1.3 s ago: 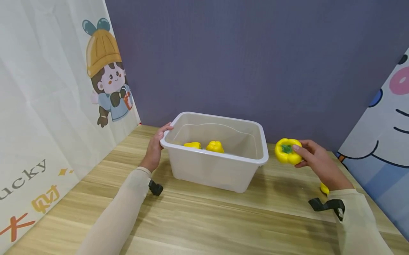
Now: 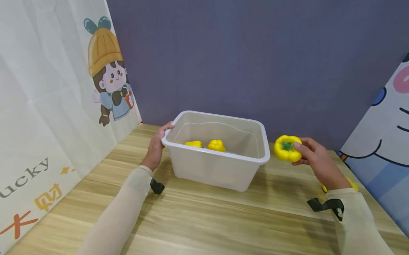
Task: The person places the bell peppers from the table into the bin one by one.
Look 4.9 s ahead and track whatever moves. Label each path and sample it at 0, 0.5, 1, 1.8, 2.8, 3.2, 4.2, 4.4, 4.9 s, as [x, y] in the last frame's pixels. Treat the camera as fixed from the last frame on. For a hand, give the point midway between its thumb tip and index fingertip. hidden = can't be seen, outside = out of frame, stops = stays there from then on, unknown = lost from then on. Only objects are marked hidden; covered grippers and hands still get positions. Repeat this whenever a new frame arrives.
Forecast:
yellow bell pepper: [287, 149] [286, 147] [287, 144] [284, 144] [276, 132] [267, 127] [254, 120] [254, 120] [250, 118]
right hand: [297, 143] [297, 142] [298, 139] [294, 137] [283, 124] [274, 120] [258, 110] [258, 111] [254, 109]

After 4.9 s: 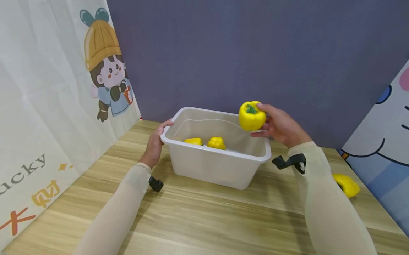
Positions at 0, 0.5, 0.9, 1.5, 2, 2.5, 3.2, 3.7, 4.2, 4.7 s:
yellow bell pepper: [252, 116] [247, 113] [244, 112] [239, 110] [235, 111] [230, 115] [232, 121] [231, 126] [231, 133] [231, 140]
right hand: [256, 107] [252, 104] [249, 103] [243, 102] [239, 105] [235, 109] [235, 115] [234, 120] [231, 128] [232, 137]

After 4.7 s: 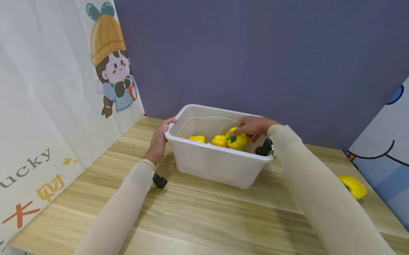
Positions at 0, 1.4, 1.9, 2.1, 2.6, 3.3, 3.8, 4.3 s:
right hand: [237, 135] [239, 139] [239, 139] [239, 135] [239, 134] [240, 128] [243, 117] unknown

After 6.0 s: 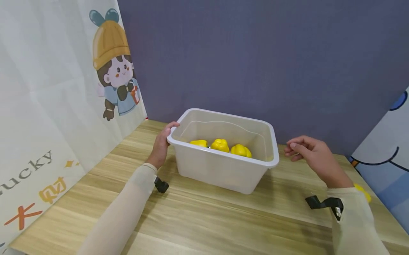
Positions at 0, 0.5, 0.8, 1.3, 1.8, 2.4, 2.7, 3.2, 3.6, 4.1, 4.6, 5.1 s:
right hand: [293, 145] [299, 153] [299, 158] [307, 162] [314, 165] [321, 162] [327, 161] [335, 163] [340, 164] [349, 165] [353, 172] [354, 178]

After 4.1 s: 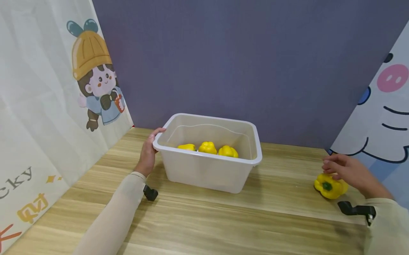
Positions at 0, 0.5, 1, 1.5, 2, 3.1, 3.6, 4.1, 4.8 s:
right hand: [328, 162] [332, 168] [333, 174] stops

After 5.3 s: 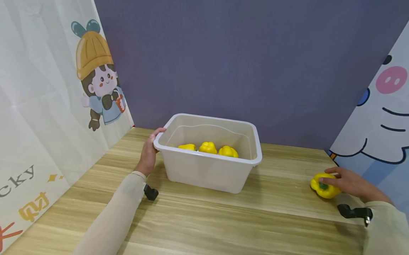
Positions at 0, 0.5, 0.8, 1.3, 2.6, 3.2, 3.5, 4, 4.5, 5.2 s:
yellow bell pepper: [326, 186] [320, 184] [318, 182] [312, 182] [295, 182] [291, 182] [291, 182] [290, 182] [288, 180] [287, 176]
right hand: [328, 176] [323, 174] [321, 174] [315, 172] [295, 173] [292, 173] [291, 173] [290, 173] [289, 172] [289, 167]

